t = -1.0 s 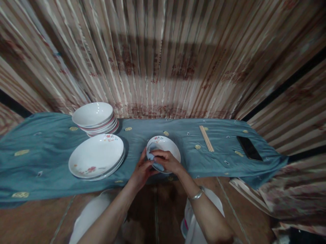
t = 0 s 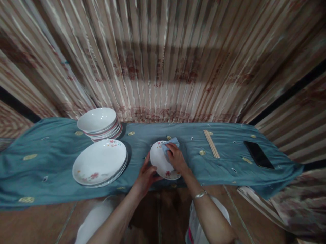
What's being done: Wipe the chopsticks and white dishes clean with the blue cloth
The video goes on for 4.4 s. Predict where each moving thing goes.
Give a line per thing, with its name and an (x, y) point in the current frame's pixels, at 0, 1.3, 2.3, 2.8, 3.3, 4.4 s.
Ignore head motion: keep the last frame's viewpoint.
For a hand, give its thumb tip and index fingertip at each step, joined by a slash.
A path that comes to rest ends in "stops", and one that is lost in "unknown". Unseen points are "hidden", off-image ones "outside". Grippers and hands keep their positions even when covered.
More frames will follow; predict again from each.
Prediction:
blue cloth: (171, 144) (173, 177) (164, 146) (159, 149) (170, 147) (173, 151)
right hand: (169, 151)/(164, 146) (172, 176)/(168, 176) (163, 156)/(158, 150) (159, 159)/(154, 151) (172, 142)/(170, 140) (173, 145)/(172, 146)

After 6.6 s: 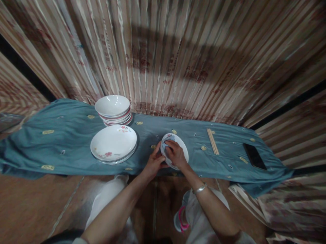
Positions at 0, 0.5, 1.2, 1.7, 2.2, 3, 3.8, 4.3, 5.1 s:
blue cloth: (168, 144) (170, 161) (180, 144) (166, 149) (166, 142) (176, 163) (164, 142) (174, 142) (183, 165)
right hand: (167, 147)/(163, 143) (173, 163)/(167, 161) (178, 148)/(174, 144) (167, 155)/(162, 150) (167, 141)/(165, 138) (181, 165)/(173, 163) (166, 143)/(160, 138) (177, 138)/(174, 136) (188, 161)/(188, 163)

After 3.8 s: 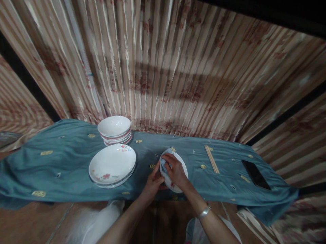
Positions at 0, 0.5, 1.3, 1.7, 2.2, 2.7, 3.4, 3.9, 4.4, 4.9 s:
blue cloth: (165, 161) (174, 160) (184, 187) (181, 167) (162, 159) (161, 173) (182, 175) (174, 158) (168, 179) (181, 176)
right hand: (166, 163)/(160, 157) (177, 156)/(174, 154) (189, 182)/(190, 184) (183, 162)/(184, 162) (165, 159)/(160, 156) (166, 180)/(156, 173) (186, 185)/(176, 181) (174, 167)/(166, 160) (172, 187)/(162, 181) (184, 181)/(176, 176)

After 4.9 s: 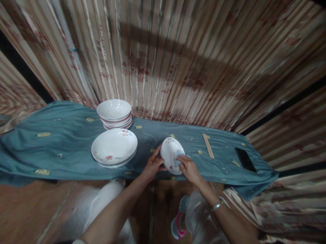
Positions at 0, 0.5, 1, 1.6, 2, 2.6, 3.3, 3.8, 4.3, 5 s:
blue cloth: (179, 159) (172, 143) (169, 139) (181, 153) (171, 168) (164, 153) (165, 147) (165, 146) (167, 165) (165, 148)
right hand: (182, 164)/(174, 160) (173, 149)/(168, 143) (169, 142)/(166, 139) (182, 158)/(177, 155) (174, 170)/(169, 166) (162, 148)/(161, 148) (164, 142)/(166, 146) (165, 141)/(166, 146) (165, 165)/(161, 165) (167, 151)/(163, 144)

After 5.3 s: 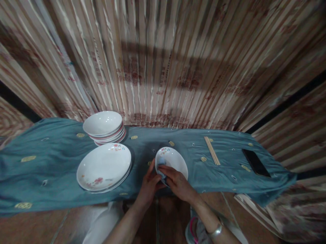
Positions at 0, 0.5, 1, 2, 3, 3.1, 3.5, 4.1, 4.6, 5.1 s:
blue cloth: (161, 168) (172, 179) (163, 170) (176, 170) (163, 159) (165, 156) (176, 161) (167, 180) (161, 161) (173, 155)
right hand: (168, 180)/(155, 170) (177, 179)/(172, 179) (166, 174)/(158, 165) (181, 173)/(175, 169) (165, 165)/(162, 152) (167, 164)/(164, 151) (179, 166)/(172, 157) (170, 181)/(163, 179) (164, 167)/(160, 155) (174, 165)/(169, 154)

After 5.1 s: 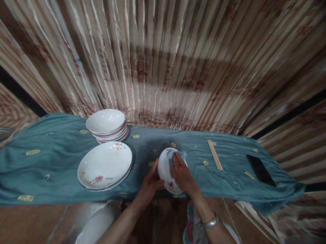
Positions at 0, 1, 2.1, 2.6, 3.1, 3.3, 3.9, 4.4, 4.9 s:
small white floral dish: (173, 171) (173, 170) (174, 164) (176, 169) (173, 167) (173, 166) (171, 168) (166, 166) (170, 169)
blue cloth: (175, 157) (165, 184) (179, 165) (193, 156) (190, 147) (192, 145) (175, 151) (181, 164) (174, 153)
left hand: (166, 180)/(157, 160) (161, 171)/(158, 158) (158, 166)/(152, 155) (155, 162)/(157, 159) (159, 162)/(159, 161) (158, 162)/(158, 161) (159, 162)/(160, 161) (153, 163)/(155, 161) (157, 166)/(160, 163)
right hand: (175, 167)/(170, 155) (167, 184)/(161, 181) (176, 170)/(173, 166) (192, 162)/(185, 157) (191, 150)/(186, 145) (190, 155)/(186, 146) (174, 159)/(173, 146) (185, 157)/(181, 151) (171, 166)/(170, 151)

